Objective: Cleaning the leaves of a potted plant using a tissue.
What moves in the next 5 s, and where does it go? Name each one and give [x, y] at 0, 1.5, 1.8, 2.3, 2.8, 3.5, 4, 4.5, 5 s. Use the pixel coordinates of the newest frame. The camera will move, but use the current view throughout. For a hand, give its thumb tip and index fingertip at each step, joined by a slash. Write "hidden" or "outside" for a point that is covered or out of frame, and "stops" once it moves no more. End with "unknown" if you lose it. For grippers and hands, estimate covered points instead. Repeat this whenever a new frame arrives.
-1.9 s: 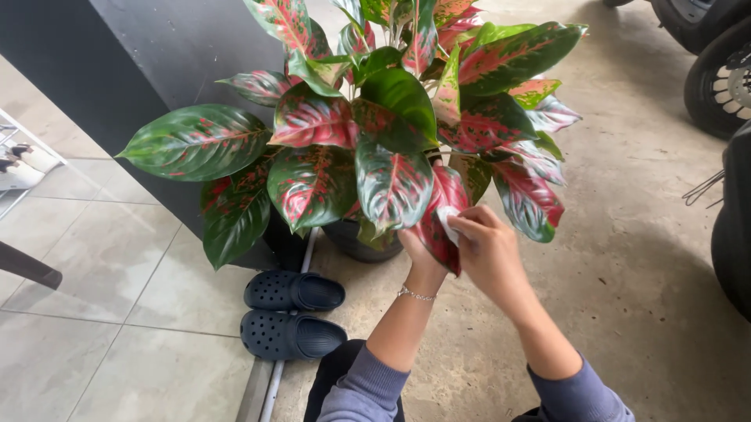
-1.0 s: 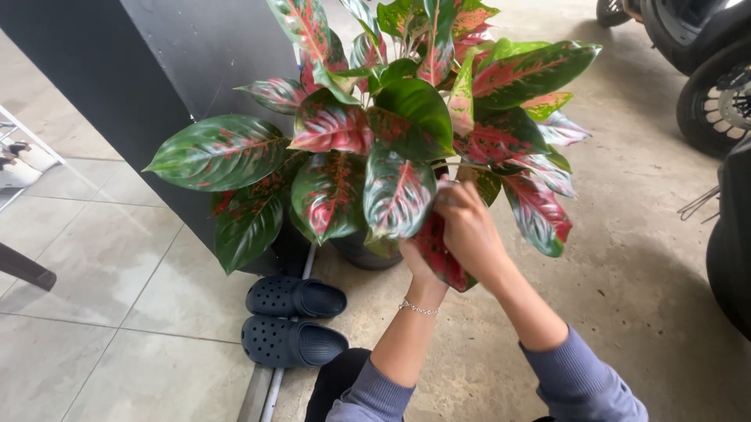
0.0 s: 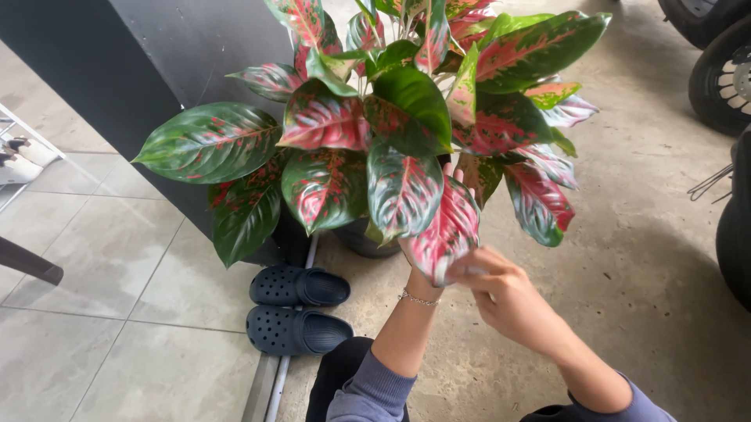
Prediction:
white tissue: hidden [572, 181] [634, 92] [655, 20] [479, 141] [324, 118] [307, 101] [281, 65] [272, 45]
left hand: [400, 198]/[432, 164] [530, 293]/[552, 280] [617, 184]/[659, 176] outside [398, 39]/[425, 84] [294, 130]/[332, 120] [280, 105]/[328, 93] [281, 79]/[336, 72] [265, 44]/[338, 46]
right hand: [481, 280]/[450, 270] [608, 185]/[596, 173] [667, 104]/[650, 77] [686, 1]/[630, 3] [486, 134]/[474, 123] [331, 129]/[320, 114] [310, 118]/[300, 102] [289, 86]/[276, 60] [285, 66]/[262, 41]

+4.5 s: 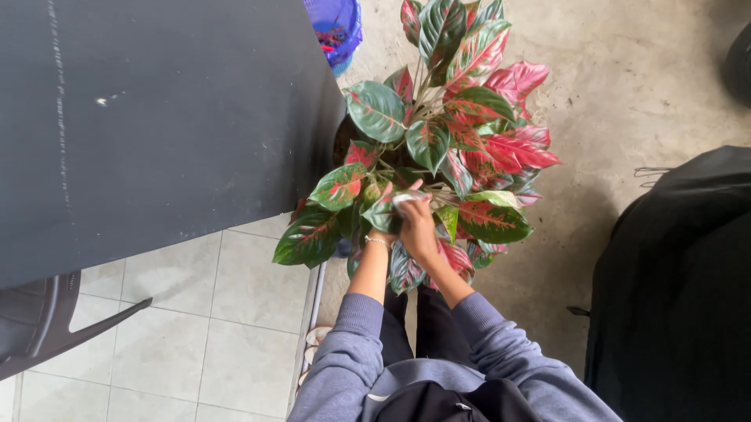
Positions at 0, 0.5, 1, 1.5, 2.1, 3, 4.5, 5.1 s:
white tissue: [402, 202] [403, 202] [418, 202] [410, 199] [382, 211] [365, 253] [370, 291] [352, 282]
left hand: [389, 180]/[424, 179] [385, 175]/[431, 177] [381, 178]/[425, 177] [382, 180]/[423, 173] [397, 185]/[425, 172] [354, 233]/[385, 213] [331, 300]/[341, 275] [335, 307]/[340, 283]
right hand: [410, 218]/[401, 203] [413, 220]/[399, 204] [424, 218]/[415, 204] [416, 216]/[405, 203] [397, 225]/[381, 211] [379, 255]/[357, 254] [379, 277]/[368, 295] [365, 272]/[353, 288]

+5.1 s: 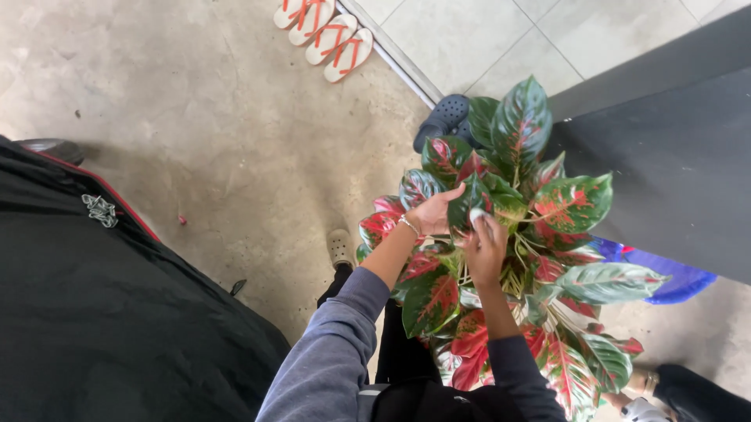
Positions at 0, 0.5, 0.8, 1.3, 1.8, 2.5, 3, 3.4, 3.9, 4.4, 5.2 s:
white tissue: [478, 217] [471, 203] [473, 217] [474, 190] [467, 223] [496, 233] [484, 254] [520, 339] [560, 321] [569, 310] [524, 311]
left hand: [463, 183]/[482, 203] [462, 184]/[479, 204] [459, 184]/[478, 206] [458, 179]/[480, 197] [461, 173]/[489, 184] [482, 196]/[496, 197] [475, 206]/[475, 203] [485, 295]/[488, 310] [541, 266]/[555, 272] [558, 258]/[580, 285] [543, 241]/[570, 270]
right hand: [476, 232]/[474, 216] [472, 222]/[469, 204] [472, 230]/[469, 213] [474, 209]/[472, 189] [470, 238]/[472, 222] [490, 240]/[499, 231] [486, 258]/[496, 251] [524, 347]/[532, 333] [563, 326]/[571, 317] [552, 322]/[560, 307] [534, 330]/[536, 314]

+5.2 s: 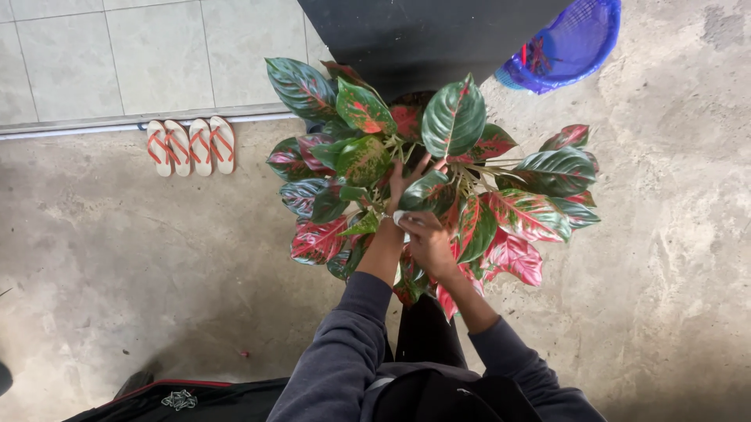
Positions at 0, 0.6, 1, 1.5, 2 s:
white tissue: [401, 219] [434, 178] [405, 172] [434, 183] [430, 184]
left hand: [392, 153]/[435, 151] [411, 166]/[426, 160] [408, 167]/[426, 161] [399, 166]/[429, 158] [399, 162]/[436, 156]
right hand: [424, 224]/[410, 213] [438, 180]/[433, 170] [418, 184]/[406, 169] [440, 189]/[435, 179] [430, 196]/[422, 188]

